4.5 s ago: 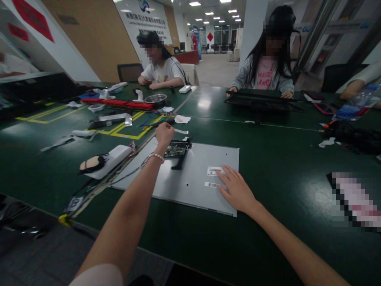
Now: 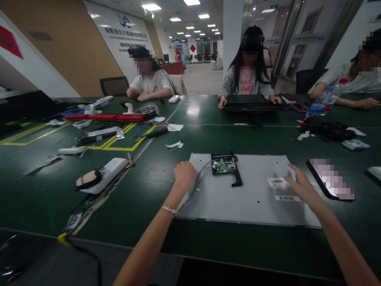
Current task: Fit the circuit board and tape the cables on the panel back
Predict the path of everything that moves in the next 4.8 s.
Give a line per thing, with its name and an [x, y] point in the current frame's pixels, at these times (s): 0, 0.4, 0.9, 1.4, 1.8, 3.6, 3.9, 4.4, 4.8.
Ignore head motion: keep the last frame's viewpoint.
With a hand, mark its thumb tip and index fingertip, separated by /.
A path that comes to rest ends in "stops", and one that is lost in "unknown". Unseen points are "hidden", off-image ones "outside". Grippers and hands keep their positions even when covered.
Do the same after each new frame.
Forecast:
circuit board in black bracket with cables: [224, 166] [224, 166] [228, 165] [232, 168] [235, 172] [237, 175] stops
short white tape piece: [180, 145] [180, 145] [180, 145] [180, 145] [180, 145] [182, 144] [203, 143] [243, 157] [244, 159]
left hand: [190, 168]/[189, 168] [192, 167]/[191, 169] [221, 169]/[218, 150] [225, 179]/[225, 154] [225, 184]/[227, 156] [181, 145]/[183, 148] [200, 147]/[203, 147] [238, 160]/[239, 162] [240, 160]/[241, 162]
right hand: [286, 176]/[288, 164] [281, 181]/[285, 169] [280, 183]/[280, 172] [276, 180]/[276, 170] [276, 181]/[277, 170] [245, 183]/[243, 161] [245, 183]/[243, 159] [244, 183]/[245, 157] unknown

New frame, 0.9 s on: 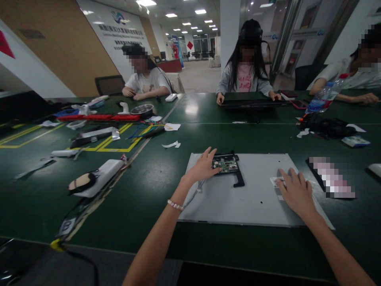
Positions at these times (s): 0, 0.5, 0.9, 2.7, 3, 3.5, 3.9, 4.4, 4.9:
circuit board in black bracket with cables: [226, 165] [230, 168] [233, 172] [236, 174] stops
short white tape piece: [177, 145] [177, 145] [177, 145] [179, 144] [200, 143] [241, 157] [242, 158] [242, 157] [238, 160]
left hand: [219, 169]/[215, 150] [222, 179]/[223, 153] [223, 185]/[224, 156] [177, 145]/[180, 148] [197, 146]/[201, 147] [236, 159]/[237, 161] [238, 160]/[239, 162] [238, 160]/[240, 162] [240, 161]/[243, 161]
right hand: [279, 182]/[279, 171] [275, 180]/[275, 169] [275, 181]/[276, 169] [243, 183]/[241, 161] [243, 184]/[242, 159] [243, 184]/[244, 157] unknown

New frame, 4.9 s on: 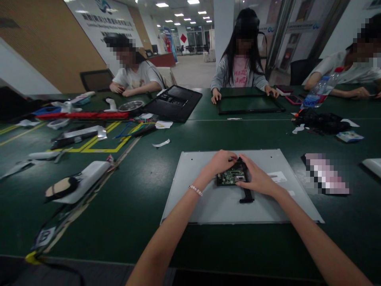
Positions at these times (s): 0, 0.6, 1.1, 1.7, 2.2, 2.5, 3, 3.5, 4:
long white tape strip: [161, 144] [166, 142] [162, 144] [189, 167] [203, 189] [202, 188] [203, 190] [200, 182] [201, 184]
left hand: [235, 160]/[238, 160] [170, 143]/[170, 138] [155, 146]/[152, 142] [180, 159]/[182, 159] [197, 179]/[201, 179] [198, 179]/[201, 178] [202, 191]/[206, 186] [203, 196]/[208, 186] [203, 195]/[206, 182]
right hand: [239, 183]/[240, 155] [242, 176]/[242, 155] [242, 176]/[242, 155] [242, 174]/[239, 156] [219, 207]/[208, 200] [216, 210]/[206, 201] [213, 211]/[205, 199] [212, 218]/[205, 201] [209, 238]/[206, 204]

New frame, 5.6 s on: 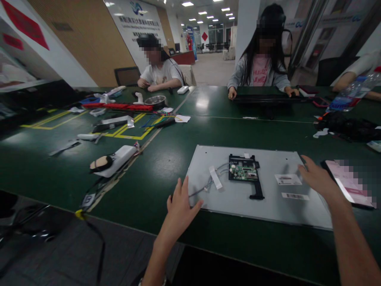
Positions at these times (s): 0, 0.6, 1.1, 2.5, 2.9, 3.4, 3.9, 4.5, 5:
grey display panel: [252, 184] [247, 182] [225, 175] [191, 169] stops
circuit board in black bracket with cables: [243, 171] [243, 171] [243, 171] [243, 171] [243, 171] [185, 154] [181, 144] stops
long white tape strip: [215, 177] [215, 177] [215, 177] [215, 177] [215, 177] [215, 177] [215, 177] [156, 148] [161, 146]
left hand: [198, 200]/[187, 178] [189, 204]/[182, 182] [191, 197]/[186, 180] [185, 197]/[188, 193] [186, 198]/[188, 192] [196, 167]/[196, 157] [189, 151]/[190, 146] [158, 160]/[158, 156] [158, 157]/[162, 154]
right hand: [299, 165]/[301, 157] [290, 163]/[296, 152] [260, 174]/[264, 161] [216, 179]/[220, 164] [211, 177]/[214, 163] [209, 174]/[209, 163] [209, 173]/[208, 162] unknown

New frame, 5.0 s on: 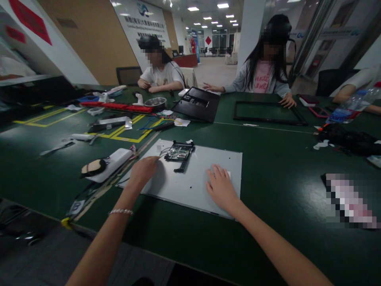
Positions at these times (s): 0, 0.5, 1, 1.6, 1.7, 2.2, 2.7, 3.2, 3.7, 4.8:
grey display panel: [189, 176] [189, 176] [189, 176] [189, 176] [189, 176] [189, 176] [194, 188] [204, 195] [222, 203] [244, 207]
long white tape strip: [160, 153] [157, 137] [184, 136] stops
left hand: [156, 163]/[160, 160] [153, 145]/[155, 143] [177, 139]/[181, 137] [177, 137]/[180, 134] [178, 136]/[180, 134] [157, 152]/[154, 146] unknown
right hand: [208, 183]/[208, 171] [208, 182]/[208, 170] [207, 182]/[207, 170] [207, 182]/[206, 170] [207, 183]/[207, 170] [219, 190]/[217, 175] [247, 184]/[251, 168] [270, 186]/[270, 172] [293, 191]/[287, 178] [310, 198]/[312, 186]

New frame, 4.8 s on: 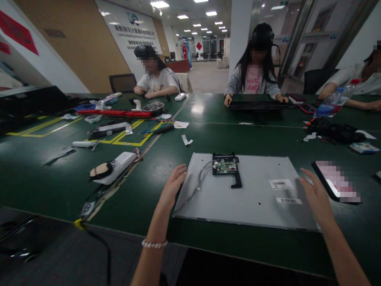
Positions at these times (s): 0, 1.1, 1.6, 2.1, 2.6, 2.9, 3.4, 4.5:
circuit board in black bracket with cables: [225, 167] [227, 166] [236, 173] [241, 177] [240, 177] [237, 174] stops
left hand: [188, 173]/[186, 166] [221, 175]/[222, 151] [231, 184]/[232, 156] [229, 190]/[229, 157] [224, 186]/[225, 162] [222, 184]/[224, 160] [198, 149]/[197, 141] [188, 141]/[188, 143]
right hand: [301, 181]/[303, 171] [272, 193]/[269, 179] [272, 192]/[269, 179] [272, 192]/[270, 178] [249, 186]/[250, 161] [246, 184]/[246, 159] [248, 181]/[249, 160] [248, 178]/[248, 159]

